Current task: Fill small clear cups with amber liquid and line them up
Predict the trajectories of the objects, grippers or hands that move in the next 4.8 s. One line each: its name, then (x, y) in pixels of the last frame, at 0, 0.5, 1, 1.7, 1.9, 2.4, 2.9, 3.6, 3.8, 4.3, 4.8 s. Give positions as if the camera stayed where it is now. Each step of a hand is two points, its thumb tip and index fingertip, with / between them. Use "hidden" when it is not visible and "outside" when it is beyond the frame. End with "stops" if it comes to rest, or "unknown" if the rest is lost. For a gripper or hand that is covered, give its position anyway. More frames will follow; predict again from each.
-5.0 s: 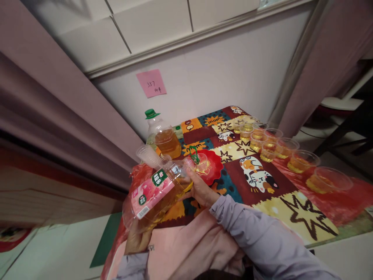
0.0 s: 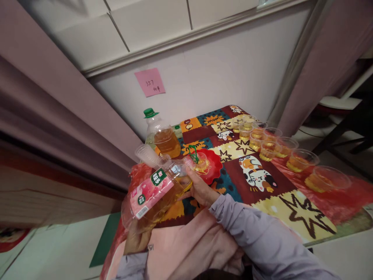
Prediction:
clear oil bottle with pink label: (157, 194) (159, 195) (158, 195) (161, 189) (161, 188) (161, 188) (162, 188) (159, 186) stops
small clear plastic cup: (201, 163) (201, 163) (201, 163) (201, 163) (201, 163) (201, 163) (200, 162) (210, 158) (237, 155) (282, 160) (281, 160)
right hand: (184, 166)/(176, 168) (181, 169)/(180, 164) (177, 177)/(180, 164) (183, 170)/(176, 171) (187, 164)/(188, 162) (203, 159)/(208, 153) (196, 165)/(199, 152) (205, 160)/(210, 141) (230, 160)/(235, 135) (277, 163)/(283, 139) (274, 163)/(282, 141)

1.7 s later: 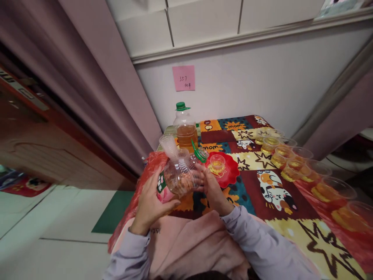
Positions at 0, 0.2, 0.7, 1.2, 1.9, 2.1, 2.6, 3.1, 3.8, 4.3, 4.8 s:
clear oil bottle with pink label: (178, 177) (177, 177) (178, 177) (178, 178) (176, 174) (175, 175) (175, 175) (175, 175) (176, 175) (179, 182) (179, 188)
small clear plastic cup: (217, 165) (217, 165) (217, 164) (216, 163) (228, 161) (259, 165) (308, 182) (306, 182) (309, 183) (303, 186) (303, 186)
left hand: (178, 197)/(162, 168) (180, 198)/(163, 168) (179, 198)/(163, 168) (179, 197)/(164, 167) (177, 194)/(161, 166) (176, 193)/(160, 165) (175, 188)/(162, 164) (174, 187)/(161, 163) (173, 190)/(160, 165) (180, 202)/(160, 171) (183, 216)/(155, 177)
right hand: (204, 166)/(193, 165) (209, 161)/(207, 160) (221, 160)/(226, 156) (212, 164)/(217, 153) (224, 162)/(232, 145) (251, 168)/(262, 144) (301, 184)/(314, 160) (297, 183)/(312, 162) (301, 182)/(313, 166) (222, 166)/(220, 167) (185, 162)/(182, 159)

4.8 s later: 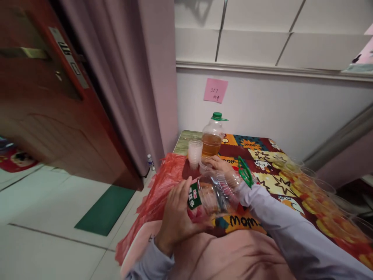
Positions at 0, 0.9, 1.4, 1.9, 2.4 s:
clear oil bottle with pink label: (212, 196) (208, 189) (207, 185) stops
small clear plastic cup: (205, 166) (246, 168) (240, 178) (242, 178) (244, 179)
left hand: (212, 228)/(190, 179) (210, 217)/(192, 175) (208, 209)/(189, 171) (207, 206)/(188, 169) (204, 203)/(191, 169)
right hand: (207, 169)/(203, 166) (246, 173)/(243, 175) (244, 182)/(241, 185) (240, 180)/(247, 165) (243, 176)/(250, 162)

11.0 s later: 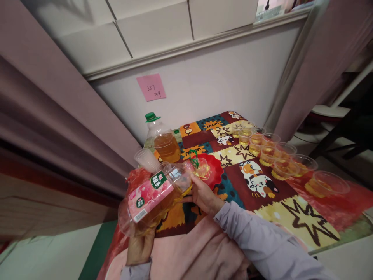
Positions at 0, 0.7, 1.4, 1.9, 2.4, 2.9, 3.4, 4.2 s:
right hand: (188, 172)/(178, 176) (188, 172)/(178, 176) (188, 173)/(178, 177) (188, 172)/(178, 176) (188, 173)/(179, 176) (188, 172)/(179, 176) (188, 173)/(179, 175) (187, 177)/(185, 168)

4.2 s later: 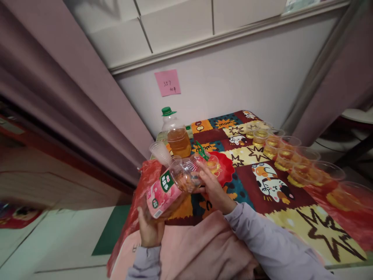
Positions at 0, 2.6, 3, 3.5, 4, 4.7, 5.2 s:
clear oil bottle with pink label: (170, 187) (167, 181) (167, 182) (166, 181) (168, 181) (171, 187) (169, 199)
small clear plastic cup: (212, 165) (310, 175) (337, 191) (327, 194) (329, 193) (271, 185) (271, 185)
left hand: (140, 201)/(152, 187) (169, 195)/(152, 170) (170, 194)/(153, 170) (168, 193)/(153, 171) (168, 194)/(152, 171) (175, 208)/(151, 182) (175, 223)/(143, 193)
right hand: (197, 171)/(195, 162) (298, 178)/(308, 155) (322, 192)/(338, 171) (315, 195)/(326, 173) (316, 193)/(327, 175) (225, 172)/(223, 162) (177, 173)/(173, 168)

